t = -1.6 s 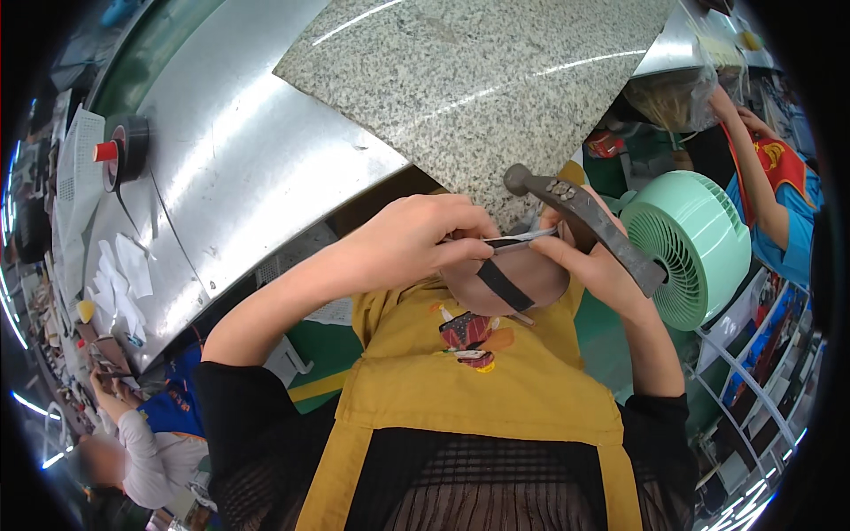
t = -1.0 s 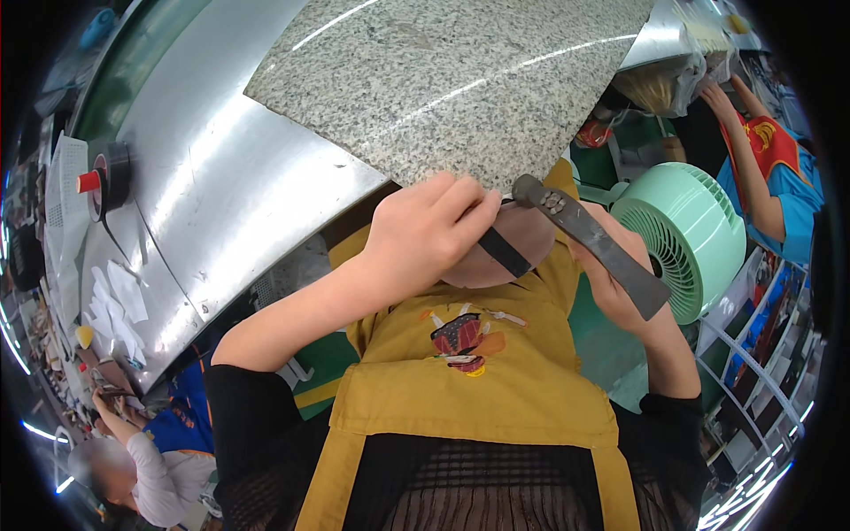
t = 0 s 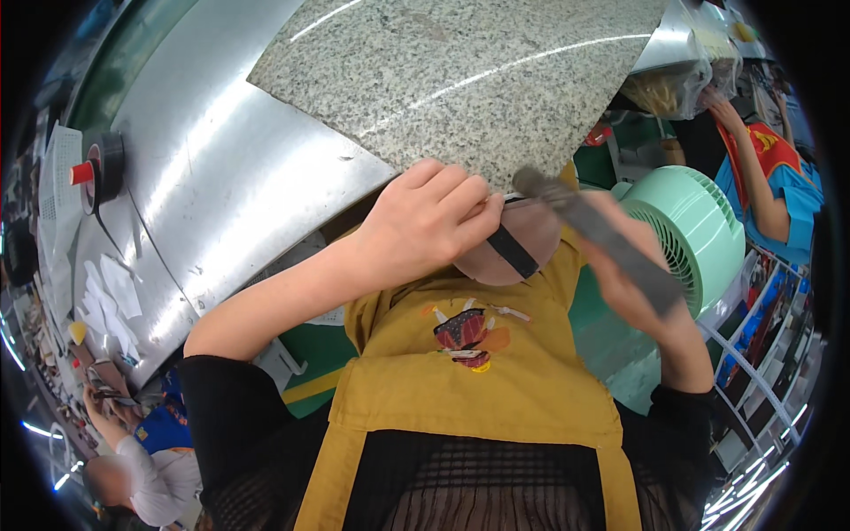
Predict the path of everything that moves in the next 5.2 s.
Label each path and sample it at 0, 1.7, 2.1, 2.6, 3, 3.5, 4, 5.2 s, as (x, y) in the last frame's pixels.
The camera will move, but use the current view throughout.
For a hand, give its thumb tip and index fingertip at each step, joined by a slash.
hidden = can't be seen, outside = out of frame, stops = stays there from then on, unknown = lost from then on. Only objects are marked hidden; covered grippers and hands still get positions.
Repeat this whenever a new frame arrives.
steel hammer with wooden handle: (594, 228) (553, 253) (570, 249) (571, 221) (597, 227) (588, 238) (595, 241) (573, 229)
brown leather piece with black tape: (510, 242) (496, 247) (499, 245) (500, 244) (502, 251) (505, 255) (497, 253) (497, 256)
left hand: (464, 215)/(497, 198) (458, 218)/(471, 206) (453, 223)/(472, 209) (461, 212)/(465, 203) (492, 210)/(496, 202) (473, 231)/(496, 214) (459, 226)/(482, 214) (463, 221)/(473, 210)
right hand: (576, 235)/(565, 204) (542, 261)/(528, 223) (545, 266)/(527, 216) (555, 243)/(539, 207) (581, 244)/(569, 211) (572, 265)/(559, 222) (569, 271)/(554, 218) (554, 259)/(540, 219)

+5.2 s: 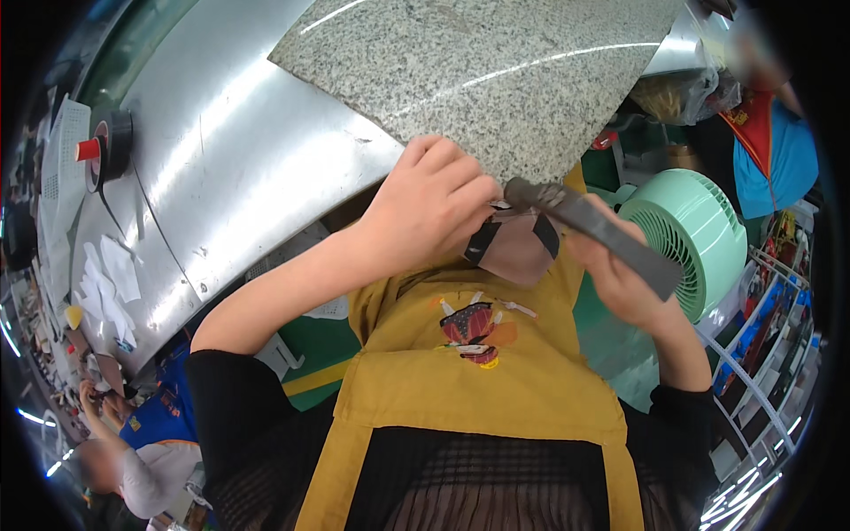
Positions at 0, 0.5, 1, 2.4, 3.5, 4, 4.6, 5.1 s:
steel hammer with wooden handle: (587, 222) (607, 230) (608, 238) (618, 232) (594, 264) (602, 242) (617, 230) (603, 255)
left hand: (478, 211)/(488, 200) (501, 211)/(513, 201) (494, 221)/(516, 204) (507, 211)/(514, 204) (484, 228)/(503, 215) (504, 210)/(514, 204) (487, 225)/(504, 217) (481, 225)/(500, 216)
right hand: (568, 251)/(555, 210) (595, 241)/(585, 218) (588, 261)/(578, 208) (604, 245)/(593, 230) (564, 278)/(561, 231) (589, 258)/(581, 223) (590, 258)/(579, 216) (574, 273)/(566, 221)

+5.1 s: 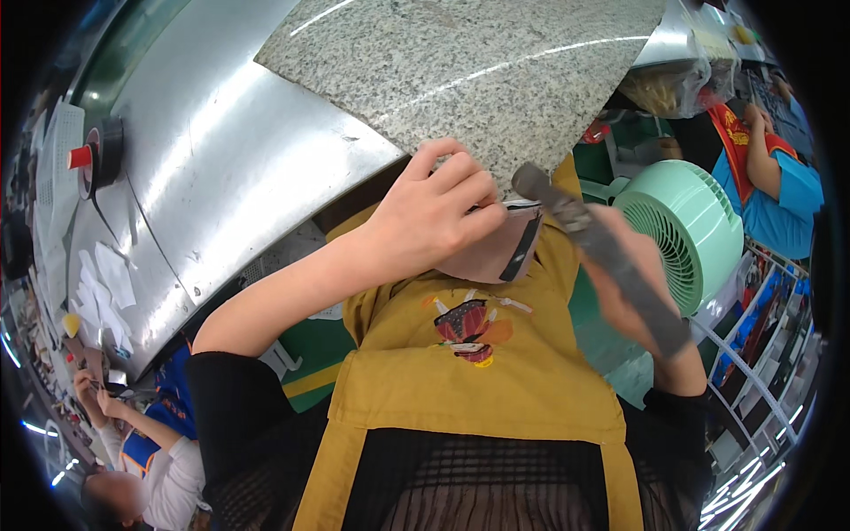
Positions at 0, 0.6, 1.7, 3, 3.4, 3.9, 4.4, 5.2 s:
steel hammer with wooden handle: (596, 247) (587, 217) (621, 201) (609, 209) (584, 227) (579, 231) (611, 228) (562, 243)
left hand: (472, 219)/(491, 211) (477, 210)/(488, 199) (492, 201)/(503, 191) (480, 207)/(511, 195) (479, 208)/(502, 193) (472, 210)/(487, 197) stops
right hand: (567, 265)/(558, 213) (565, 242)/(558, 219) (600, 215)/(591, 190) (600, 222)/(589, 192) (575, 241)/(560, 203) (566, 247)/(558, 208) (569, 253)/(565, 199) (564, 245)/(549, 209)

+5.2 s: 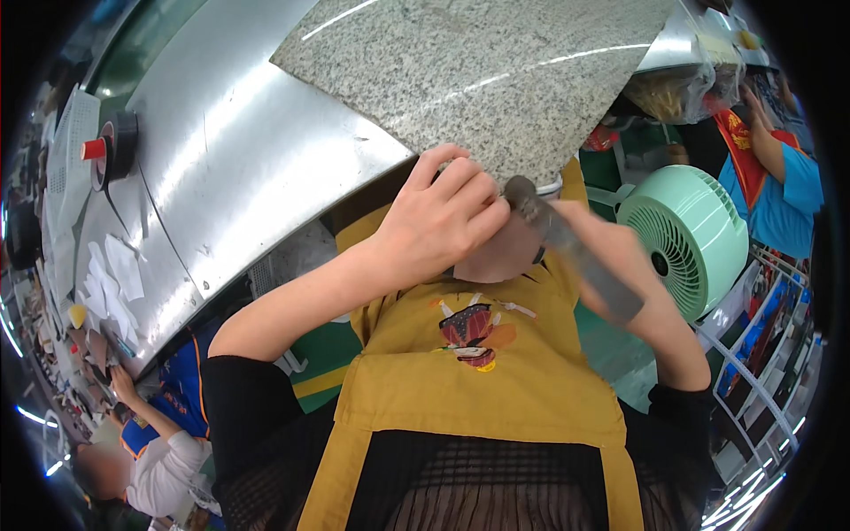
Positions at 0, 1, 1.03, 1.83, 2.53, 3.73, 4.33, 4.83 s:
steel hammer with wooden handle: (566, 242) (609, 221) (610, 226) (569, 243) (571, 231) (589, 223) (592, 217) (575, 237)
brown leather piece with black tape: (499, 246) (509, 245) (509, 245) (503, 246) (492, 251) (485, 248) stops
left hand: (474, 216)/(493, 203) (487, 216)/(502, 201) (488, 215)/(501, 201) (481, 221)/(497, 206) (457, 236)/(450, 227) (486, 207)/(498, 197) (475, 223)/(501, 201) (474, 222)/(492, 206)
right hand: (568, 244)/(553, 208) (578, 242)/(562, 193) (576, 244)/(562, 193) (562, 260)/(552, 211) (562, 242)/(550, 208) (572, 242)/(566, 198) (576, 247)/(560, 199) (563, 253)/(553, 204)

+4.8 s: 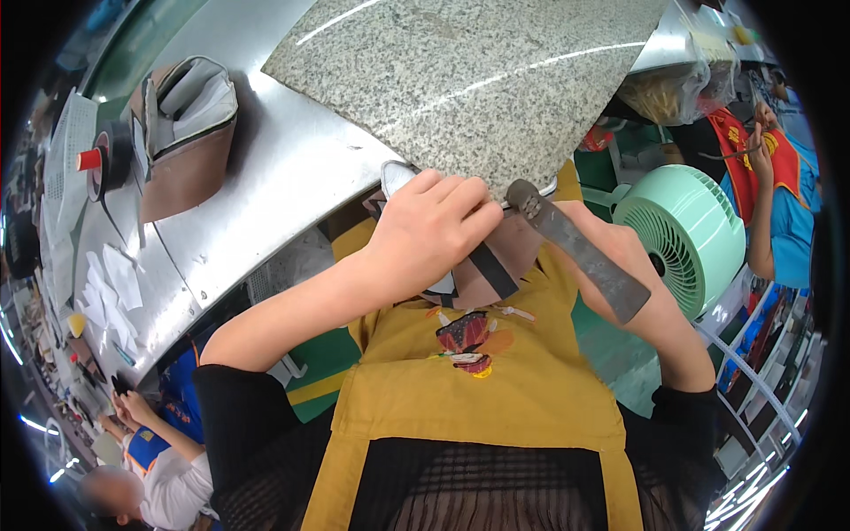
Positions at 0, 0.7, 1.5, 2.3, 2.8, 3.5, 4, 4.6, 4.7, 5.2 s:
steel hammer with wooden handle: (571, 242) (568, 243) (559, 246) (559, 100) (559, 100) (561, 96) (603, 219) (593, 219) (612, 217) (585, 226)
brown leather piece with black tape: (475, 255) (474, 255) (472, 253) (493, 279) (490, 261) (476, 246) (474, 251) stops
left hand: (470, 228)/(488, 211) (473, 225)/(489, 211) (463, 233)/(482, 218) (489, 239)/(492, 230) (489, 220)/(477, 212) (482, 220)/(506, 202) (480, 230)/(505, 208) (480, 229)/(503, 209) (482, 229)/(500, 211) (477, 225)/(493, 211)
right hand: (559, 258)/(549, 209) (558, 259)/(542, 214) (548, 263)/(534, 217) (522, 253)/(522, 227) (542, 213)/(546, 196) (564, 120)/(573, 89) (594, 228)/(584, 193) (578, 238)/(562, 201) (585, 237)/(573, 198) (570, 234)/(558, 207)

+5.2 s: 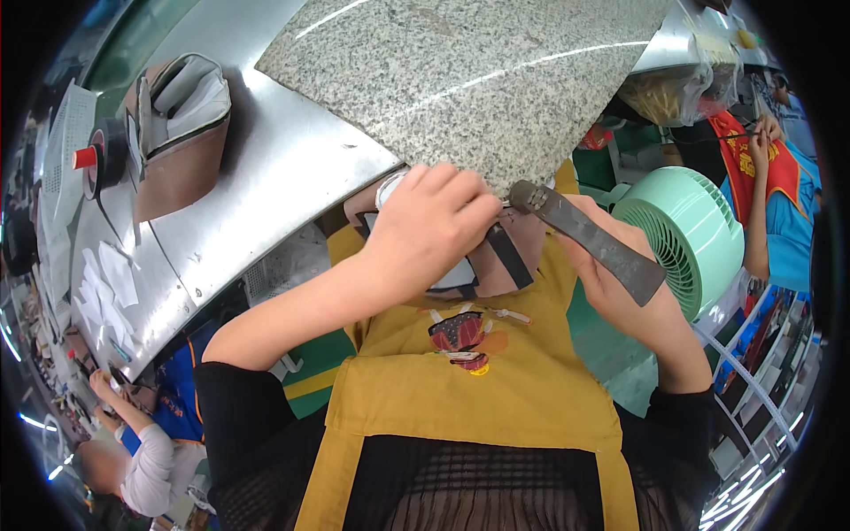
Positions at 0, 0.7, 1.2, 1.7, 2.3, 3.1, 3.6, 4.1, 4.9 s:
steel hammer with wooden handle: (582, 231) (585, 235) (600, 238) (571, 238) (569, 245) (581, 224) (588, 205) (554, 105) (767, 464)
brown leather piece with black tape: (465, 252) (467, 251) (465, 253) (467, 252) (466, 250) (473, 229) (466, 237) (442, 289) (311, 223)
left hand: (472, 226)/(488, 213) (468, 229)/(492, 212) (473, 235)/(487, 220) (466, 230)/(478, 216) (466, 234)/(477, 220) (484, 210)/(476, 200) (467, 218)/(475, 194) (408, 301)/(410, 282) (159, 155)/(192, 152)
right hand: (566, 238)/(554, 211) (568, 240)/(556, 210) (564, 257)/(555, 204) (554, 241)/(540, 210) (556, 246)/(537, 206) (572, 217)/(562, 202) (574, 203)/(574, 208) (545, 116)/(552, 85) outside

